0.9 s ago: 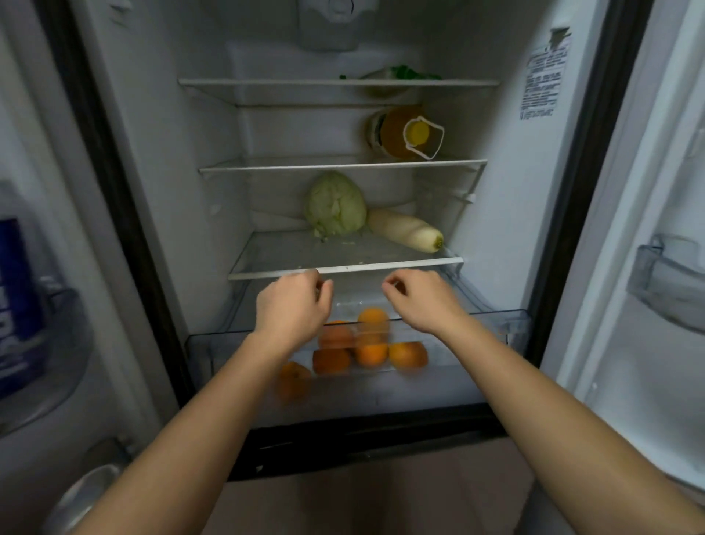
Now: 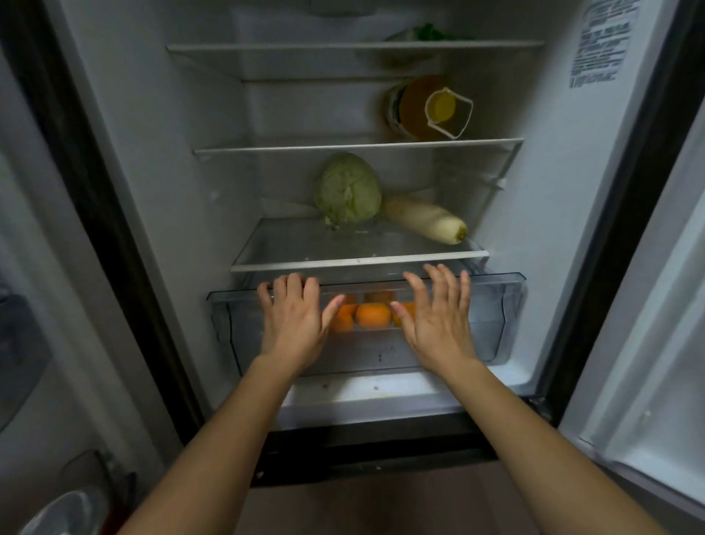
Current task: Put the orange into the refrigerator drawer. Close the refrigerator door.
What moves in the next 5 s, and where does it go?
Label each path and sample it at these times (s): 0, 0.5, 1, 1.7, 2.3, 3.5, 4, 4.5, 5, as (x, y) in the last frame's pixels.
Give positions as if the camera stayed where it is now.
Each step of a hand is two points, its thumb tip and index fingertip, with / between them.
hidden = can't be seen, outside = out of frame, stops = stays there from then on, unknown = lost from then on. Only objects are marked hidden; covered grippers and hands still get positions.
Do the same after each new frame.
clear plastic refrigerator drawer: (369, 329) (361, 301) (362, 301) (330, 308) stops
refrigerator door with one paper sheet and empty bins: (655, 342) (655, 342) (655, 342) (655, 342) outside (702, 218) (598, 231) (534, 304) (534, 304)
left hand: (336, 295)/(310, 295) (325, 291)/(312, 266) (321, 296)/(311, 265) outside/(672, 344) outside (449, 406)/(414, 359) (401, 349)/(380, 327) (328, 371)/(333, 350) unknown
right hand: (398, 301)/(413, 273) (384, 292)/(401, 254) (409, 296)/(417, 259) outside outside (504, 463)/(517, 387) (452, 419)/(468, 355) (439, 424)/(457, 364) outside

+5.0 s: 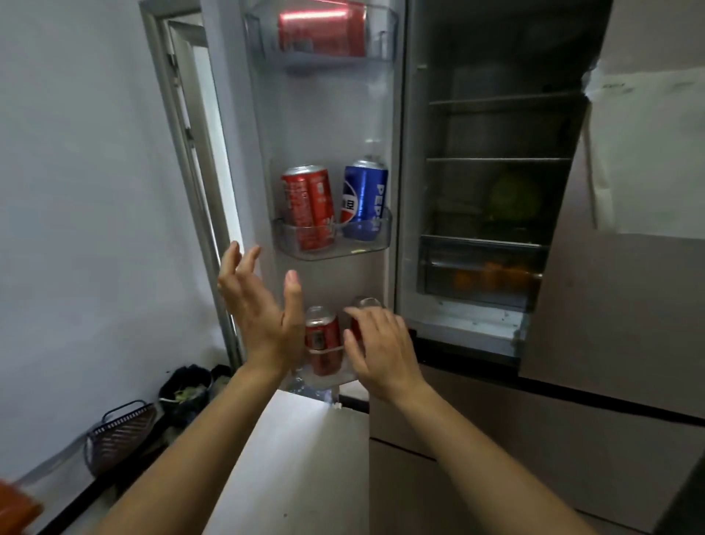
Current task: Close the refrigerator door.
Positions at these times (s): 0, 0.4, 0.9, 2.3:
refrigerator door with soda cans and torn papers: (314, 182) (310, 195) (365, 214) (437, 206)
left hand: (289, 271)/(260, 247) (253, 262)/(226, 248) (323, 249)/(321, 266) (535, 276)/(511, 238)
right hand: (347, 332)/(350, 311) (333, 367)/(350, 358) (442, 371)/(440, 347) (572, 348)/(592, 302)

